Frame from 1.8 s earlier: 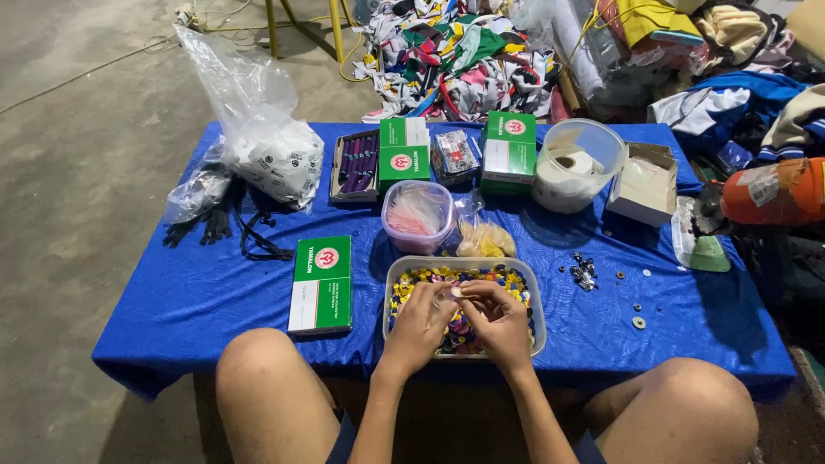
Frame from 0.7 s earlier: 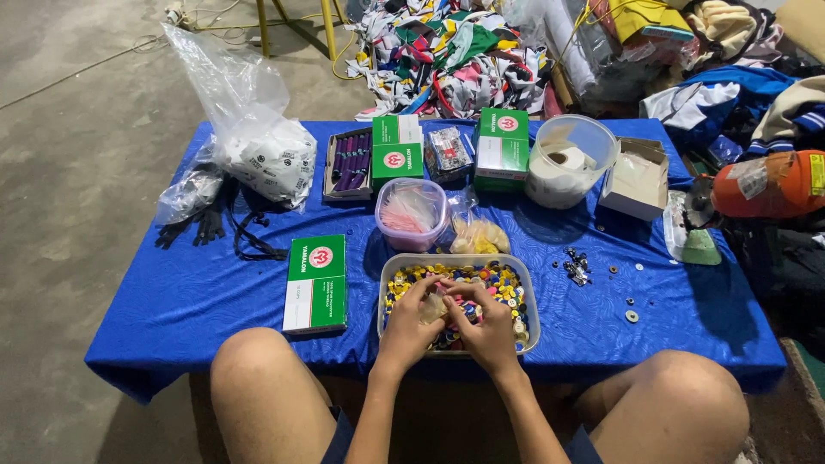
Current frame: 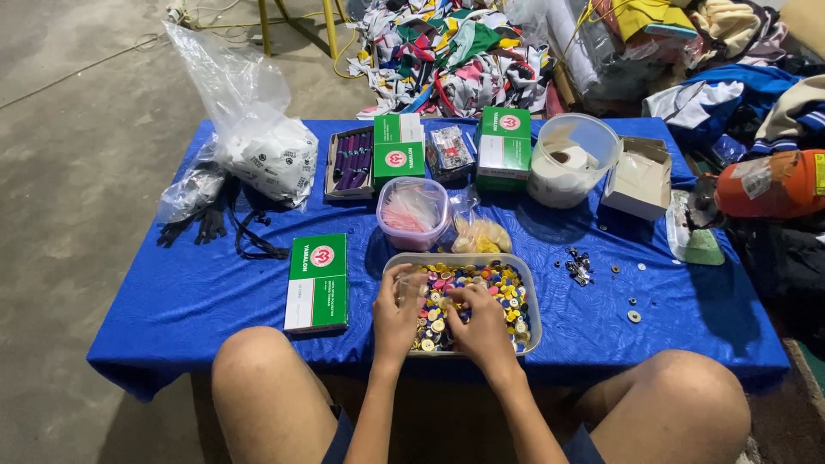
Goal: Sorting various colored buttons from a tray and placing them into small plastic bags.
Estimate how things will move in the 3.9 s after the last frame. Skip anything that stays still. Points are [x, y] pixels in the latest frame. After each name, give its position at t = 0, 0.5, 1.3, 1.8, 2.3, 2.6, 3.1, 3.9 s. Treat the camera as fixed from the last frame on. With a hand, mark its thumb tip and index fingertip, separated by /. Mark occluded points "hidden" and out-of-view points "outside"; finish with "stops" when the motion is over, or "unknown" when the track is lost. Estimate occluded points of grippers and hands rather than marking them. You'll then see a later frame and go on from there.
small clear plastic bag of cream buttons: [410, 290] [434, 301] [405, 284] [435, 298] [386, 289] [383, 289] [379, 289] [425, 292]
left hand: [423, 275]/[415, 267] [451, 314]/[440, 282] [402, 276]/[415, 264] [457, 298]/[447, 286] [351, 276]/[382, 267] [345, 277]/[377, 265] [344, 278]/[373, 267] [439, 291]/[441, 277]
right hand: [446, 306]/[443, 294] [453, 291]/[450, 288] [445, 284]/[443, 280] [455, 286]/[449, 283] [419, 298]/[416, 289] [416, 284]/[411, 280] [402, 308]/[399, 300] [455, 284]/[453, 279]

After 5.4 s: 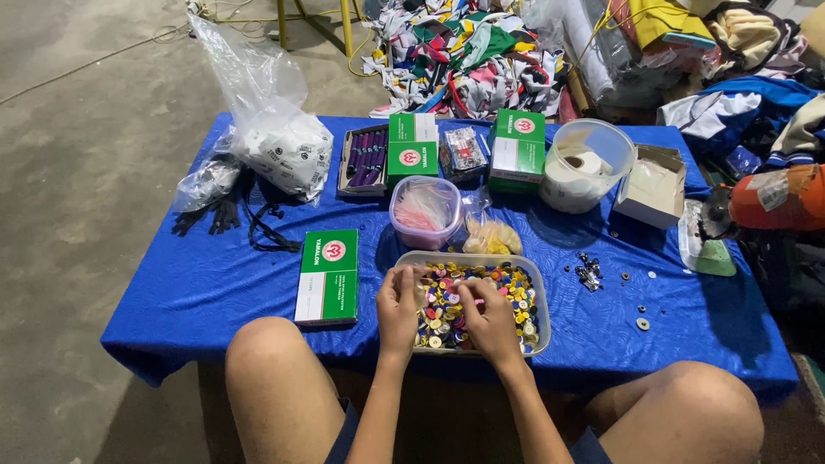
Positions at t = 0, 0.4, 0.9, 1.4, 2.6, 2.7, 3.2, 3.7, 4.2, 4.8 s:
small clear plastic bag of cream buttons: [411, 289] [404, 285] [403, 284] [431, 285] [385, 286] [392, 287] [443, 300] [457, 310] [464, 325] [418, 284]
left hand: [406, 269]/[424, 270] [398, 263]/[396, 264] [409, 267]/[407, 265] [431, 271]/[444, 262] [372, 263]/[376, 263] [377, 265]/[382, 263] [466, 312]/[458, 284] [479, 313]/[477, 297] [487, 326]/[495, 311] [432, 272]/[418, 253]
right hand: [458, 284]/[451, 285] [427, 300]/[423, 289] [447, 286]/[446, 279] [467, 287]/[465, 278] [417, 287]/[419, 288] [418, 281]/[422, 283] [465, 290]/[463, 290] [473, 306]/[465, 282] [498, 290]/[496, 274] [457, 284]/[455, 275]

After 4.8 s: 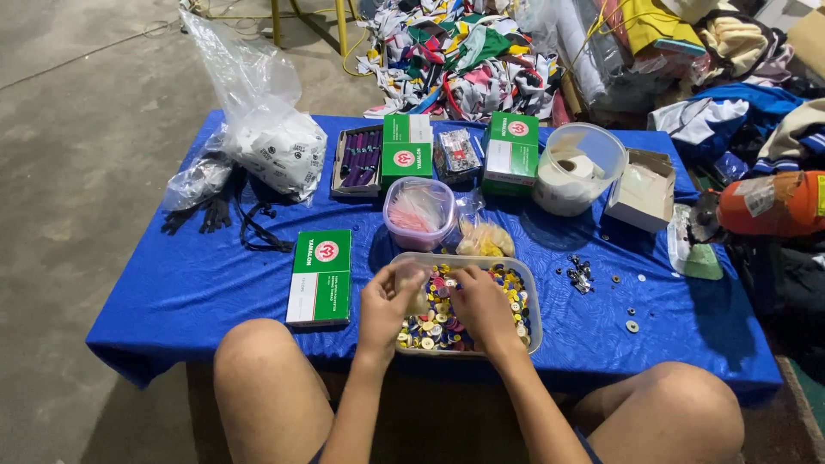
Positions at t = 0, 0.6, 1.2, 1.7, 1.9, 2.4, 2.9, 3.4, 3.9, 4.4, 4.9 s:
small clear plastic bag of cream buttons: [411, 289] [429, 239] [448, 263] [430, 223] [429, 217] [419, 215] [424, 224] [437, 229] [441, 240] [455, 242] [446, 243]
left hand: [425, 277]/[411, 257] [451, 255]/[444, 240] [470, 278]/[467, 271] [443, 235]/[448, 228] [442, 209]/[446, 217] [432, 206]/[438, 214] [424, 211]/[438, 222] [450, 231]/[453, 229] [457, 259]/[452, 249] [466, 267]/[483, 239] [463, 242]/[460, 261]
right hand: [450, 289]/[448, 279] [452, 279]/[444, 264] [467, 270]/[464, 261] [496, 206]/[485, 207] [444, 253]/[442, 252] [414, 288]/[404, 276] [469, 275]/[459, 271] [475, 251]/[469, 237] [478, 254]/[474, 243] [464, 233]/[461, 229] [484, 262]/[486, 263]

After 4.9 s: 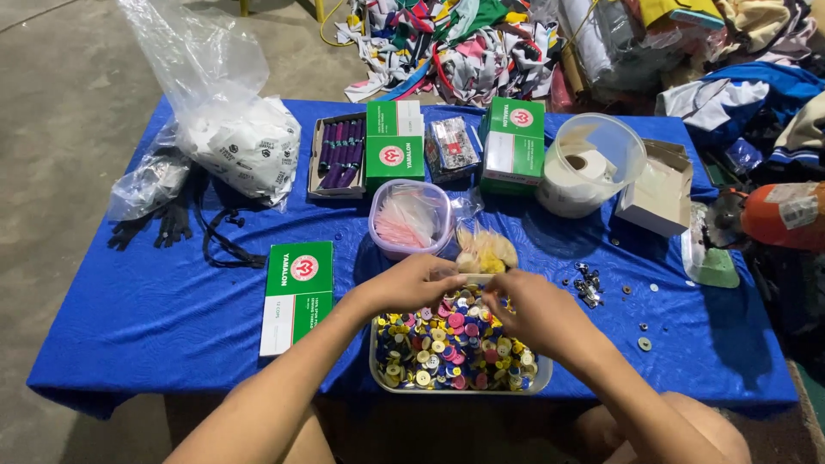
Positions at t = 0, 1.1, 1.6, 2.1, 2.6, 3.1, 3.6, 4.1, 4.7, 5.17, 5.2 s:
small clear plastic bag of cream buttons: [442, 280] [428, 287] [459, 330] [450, 332] [451, 323] [448, 296] [454, 295] [451, 290] [451, 318] [448, 300] [451, 300]
left hand: [463, 280]/[459, 300] [444, 292]/[444, 295] [460, 355]/[462, 336] [451, 355]/[448, 337] [455, 344]/[449, 329] [457, 312]/[461, 299] [461, 306]/[472, 289] [466, 299]/[469, 286] [451, 340]/[455, 319] [450, 315]/[451, 300] [453, 316]/[455, 301]
right hand: [487, 300]/[489, 297] [463, 306]/[452, 312] [477, 365]/[475, 346] [464, 360]/[459, 346] [461, 344]/[454, 335] [475, 315]/[459, 302] [472, 311]/[460, 298] [471, 291]/[466, 291] [511, 276]/[504, 282] [493, 315]/[494, 303] [494, 317]/[495, 301]

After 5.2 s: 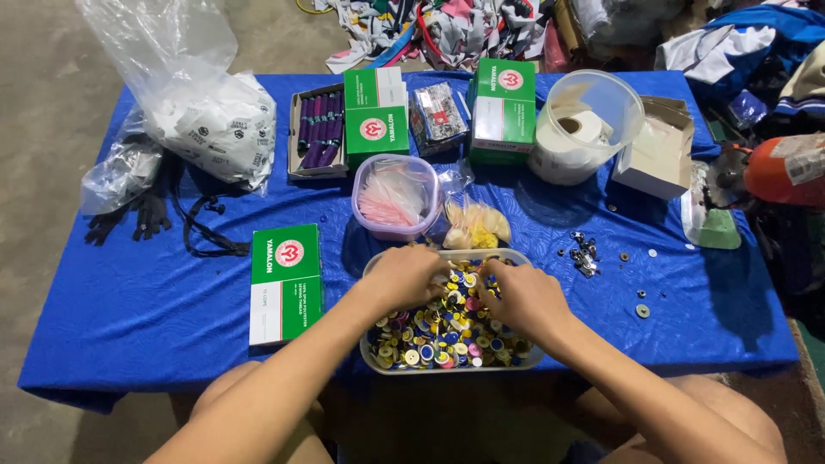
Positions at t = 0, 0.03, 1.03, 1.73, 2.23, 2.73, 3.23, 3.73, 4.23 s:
small clear plastic bag of cream buttons: [438, 277] [442, 278] [461, 271] [461, 263] [459, 270] [460, 270] [457, 263] [460, 274] [459, 272]
left hand: [441, 293]/[441, 277] [444, 293]/[445, 278] [479, 292]/[475, 271] [484, 283]/[472, 264] [486, 303]/[475, 264] [481, 300]/[475, 261] [480, 271]/[477, 258] [490, 270]/[497, 267] [468, 262]/[481, 274]
right hand: [485, 291]/[486, 278] [486, 293]/[487, 277] [482, 270]/[475, 262] [516, 274]/[491, 254] [489, 271]/[467, 250] [477, 279]/[464, 252] [480, 259]/[465, 255] [491, 261]/[476, 244] [497, 321]/[501, 317]

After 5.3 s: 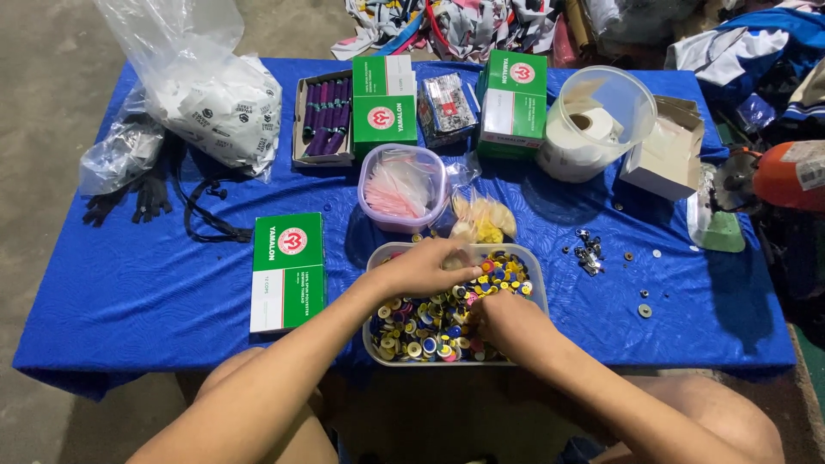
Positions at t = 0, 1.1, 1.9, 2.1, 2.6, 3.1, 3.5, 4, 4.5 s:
small clear plastic bag of cream buttons: [459, 263] [471, 266] [467, 258] [465, 248] stops
left hand: [478, 275]/[477, 266] [482, 281]/[493, 271] [478, 270]/[493, 262] [479, 240]/[491, 248] [490, 243]/[484, 243] [486, 257]/[476, 250] [485, 254]/[477, 244] [475, 254]/[468, 243] [477, 269]/[458, 255]
right hand: [482, 330]/[475, 326] [492, 255]/[490, 248] [486, 250]/[471, 247] [503, 234]/[495, 225] [433, 339]/[430, 321] [454, 339]/[446, 329] [448, 315]/[447, 315] [482, 294]/[479, 279] [463, 296]/[460, 299]

